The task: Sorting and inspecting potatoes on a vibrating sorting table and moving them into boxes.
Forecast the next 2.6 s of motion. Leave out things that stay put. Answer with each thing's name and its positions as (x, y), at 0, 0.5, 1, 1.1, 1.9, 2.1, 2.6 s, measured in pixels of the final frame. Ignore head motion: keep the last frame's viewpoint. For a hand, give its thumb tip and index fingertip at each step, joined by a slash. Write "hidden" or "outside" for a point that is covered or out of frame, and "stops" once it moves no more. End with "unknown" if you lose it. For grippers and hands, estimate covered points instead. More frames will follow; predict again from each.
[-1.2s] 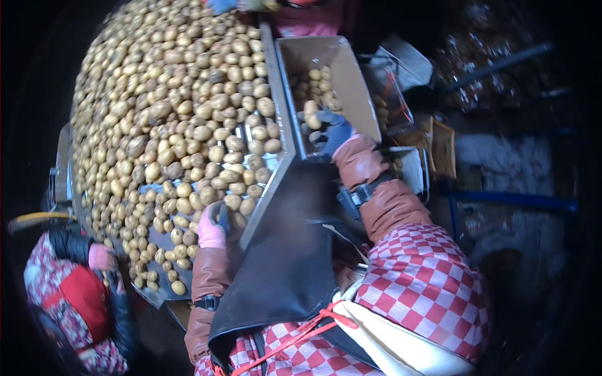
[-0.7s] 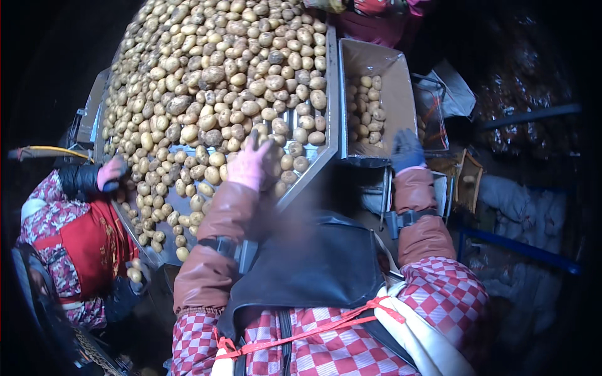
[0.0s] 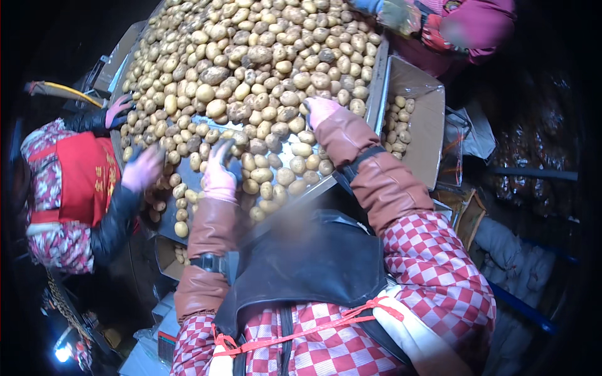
small bunch of yellow potatoes: hidden hidden hidden (251, 190) (243, 197) (245, 199) (235, 180)
left hand: (231, 162)/(229, 142) (246, 174)/(245, 160) (265, 176)/(254, 152) (258, 179)/(256, 165) (234, 176)/(244, 170) (235, 174)/(246, 173) (224, 170)/(239, 157)
right hand: (306, 111)/(304, 105) (275, 115)/(270, 108) (260, 164)/(255, 156) (262, 126)/(260, 122) (264, 99)/(260, 93) (264, 98)/(268, 93) (261, 117)/(255, 111)

